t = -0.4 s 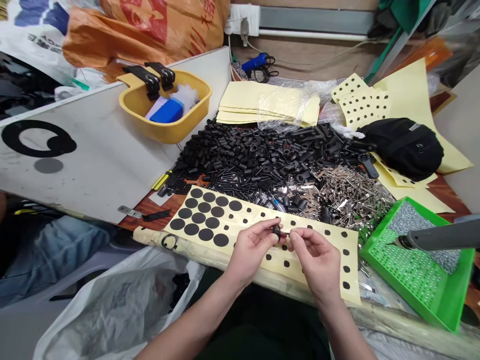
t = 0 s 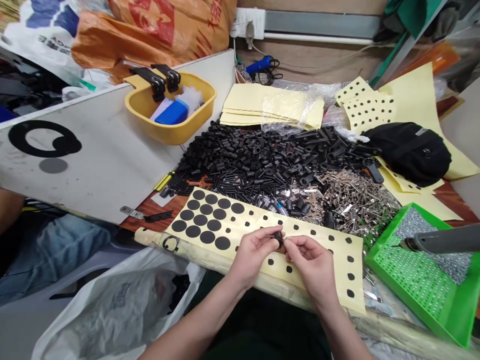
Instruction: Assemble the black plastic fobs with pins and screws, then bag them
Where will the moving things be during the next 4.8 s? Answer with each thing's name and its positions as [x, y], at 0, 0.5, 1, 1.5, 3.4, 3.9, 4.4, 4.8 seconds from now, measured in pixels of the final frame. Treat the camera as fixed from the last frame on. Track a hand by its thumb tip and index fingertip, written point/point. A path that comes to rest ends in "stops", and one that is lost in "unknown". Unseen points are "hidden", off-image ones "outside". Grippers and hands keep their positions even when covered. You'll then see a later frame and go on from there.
round black plastic cap: [278, 237] [278, 239] [277, 240] [276, 239] hidden hidden [283, 233] [289, 237]
small metal pin: [283, 239] hidden hidden hidden hidden hidden [274, 237] [279, 240]
short black plastic sleeve: hidden hidden hidden hidden hidden hidden [222, 216] [266, 240]
left hand: [283, 242]/[284, 228] [283, 247]/[283, 232] [279, 243]/[281, 233] [280, 245]/[282, 234] [246, 236]/[243, 214] [168, 190]/[163, 186] [228, 224]/[222, 215] [270, 250]/[265, 238]

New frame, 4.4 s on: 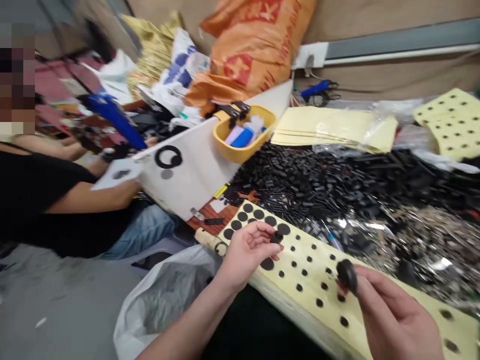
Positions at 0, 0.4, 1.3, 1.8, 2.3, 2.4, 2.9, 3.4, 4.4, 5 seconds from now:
round black plastic cap: [347, 276] [360, 285] [344, 286] [344, 285] [347, 284] [346, 286] [339, 287] [341, 294] [337, 291] [339, 297]
small metal pin: [335, 277] [345, 284] [337, 284] [336, 283] [338, 282] hidden hidden hidden hidden hidden
short black plastic sleeve: [277, 237] [324, 278] [323, 281] [324, 281] [325, 279] [326, 281] [325, 283] [329, 289] [325, 285] [327, 290]
left hand: [282, 247]/[276, 235] [330, 291]/[324, 275] [324, 287]/[330, 281] [325, 288]/[329, 281] [328, 289]/[331, 280] [328, 289]/[332, 280] [324, 290]/[331, 283] [337, 295]/[334, 288] [333, 294]/[327, 283] [332, 299]/[327, 286]
right hand: [353, 283]/[347, 280] [375, 299]/[371, 292] [356, 289]/[352, 287] [355, 288]/[351, 285] [360, 291]/[355, 286] [358, 293]/[353, 287] [341, 300]/[344, 273] [340, 303]/[341, 284] [336, 297]/[339, 280] [340, 282]/[343, 316]

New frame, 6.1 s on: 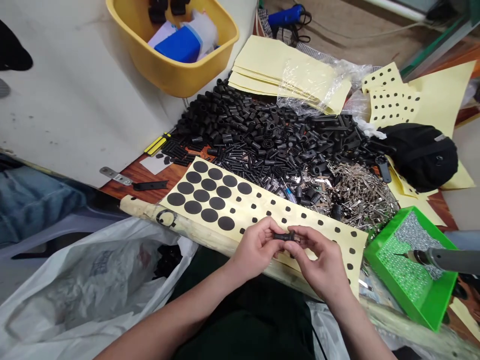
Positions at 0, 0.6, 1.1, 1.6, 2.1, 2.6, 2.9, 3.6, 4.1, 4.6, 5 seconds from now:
round black plastic cap: [291, 237] [312, 248] [330, 261] [333, 253] [329, 253] [342, 200] [357, 182] [351, 183] [359, 206] [337, 297] [347, 271]
short black plastic sleeve: [281, 237] [303, 245] [321, 255] [324, 236] [327, 219] [330, 202] [345, 182] [341, 182] [348, 214] [328, 308] [334, 273]
black fob handle with ring end: hidden hidden hidden hidden hidden hidden hidden hidden [328, 168] [312, 282] [314, 259]
left hand: [285, 243]/[282, 237] [311, 244]/[301, 244] [333, 260]/[319, 255] [336, 247]/[319, 254] [336, 246]/[317, 250] [311, 184]/[303, 185] [328, 136]/[326, 137] [338, 124]/[332, 123] [338, 169]/[329, 164] [345, 277]/[345, 257] [326, 269]/[322, 250]
right hand: [286, 241]/[288, 232] [315, 267]/[320, 236] [318, 264]/[328, 256] [341, 262]/[340, 248] [337, 254]/[331, 251] [351, 202]/[341, 201] [367, 182]/[358, 182] [361, 182]/[351, 183] [362, 199]/[349, 201] [347, 291]/[340, 292] [355, 270]/[352, 268]

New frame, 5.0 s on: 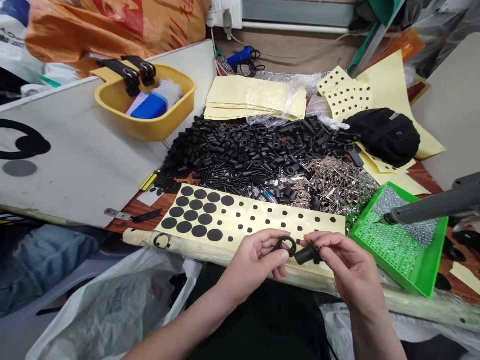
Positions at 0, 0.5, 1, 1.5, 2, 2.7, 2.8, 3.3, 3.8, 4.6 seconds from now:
round black plastic cap: [314, 252] [300, 244] [294, 238] [289, 233] [285, 232] [284, 232] [282, 233] [283, 240] [288, 242] [293, 241]
short black plastic sleeve: [304, 256] [289, 245] [286, 237] hidden hidden hidden hidden hidden hidden hidden
black fob handle with ring end: [283, 247] [271, 239] [275, 241] [275, 238] [276, 237] [274, 239] [272, 238] [273, 246] [276, 249] [284, 261]
left hand: [291, 253]/[292, 238] [279, 237]/[278, 233] [285, 250]/[286, 234] [281, 246]/[283, 226] [282, 244]/[282, 222] [283, 238]/[283, 227] [282, 238]/[282, 227] [282, 249]/[288, 236] [285, 250]/[292, 238] [299, 242]/[291, 240]
right hand: [321, 249]/[318, 248] [307, 249]/[306, 246] [299, 245]/[300, 239] [294, 241]/[294, 234] [291, 239]/[290, 232] [288, 247]/[290, 239] [287, 247]/[289, 239] [289, 241]/[284, 232] [292, 240]/[289, 236] [301, 241]/[296, 244]

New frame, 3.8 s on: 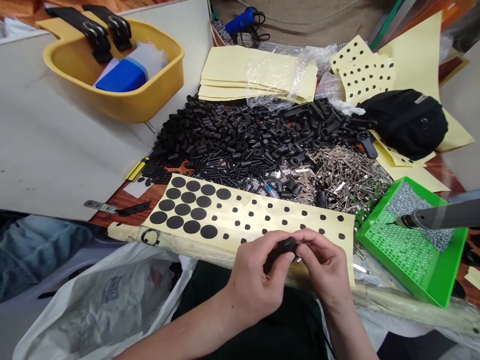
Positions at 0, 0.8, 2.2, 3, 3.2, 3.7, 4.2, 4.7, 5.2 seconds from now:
round black plastic cap: [290, 246] [296, 245] [334, 247] [349, 263] [347, 261] [352, 262] [366, 269] [367, 269] [371, 268]
black fob handle with ring end: [277, 254] [285, 268] [322, 266] [332, 264] [330, 263] [342, 259] [355, 266] [356, 266] [365, 273]
left hand: [287, 255]/[295, 242] [305, 248]/[294, 243] [343, 250]/[327, 239] [341, 272]/[357, 258] [337, 270]/[357, 258] [357, 264]/[359, 251] [368, 275]/[367, 259] [368, 277]/[362, 259] [381, 285]/[371, 261]
right hand: [295, 244]/[291, 239] [306, 247]/[299, 247] outside/[478, 260] [357, 271]/[358, 259] [357, 269]/[356, 260] [353, 283]/[378, 269] [362, 287]/[400, 277] [367, 290]/[400, 280] [381, 280]/[399, 265]

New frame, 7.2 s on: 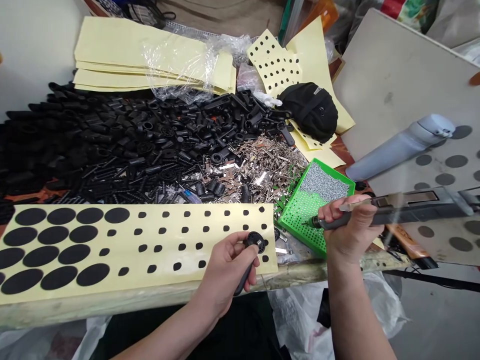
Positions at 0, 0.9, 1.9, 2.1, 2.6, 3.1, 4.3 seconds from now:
gray electric screwdriver: [401, 209] [397, 209] [403, 222] [395, 253] [348, 267] [336, 258] [434, 271]
right hand: [368, 206]/[350, 207] [361, 208]/[348, 208] [383, 220]/[358, 211] [461, 270]/[364, 234] unknown

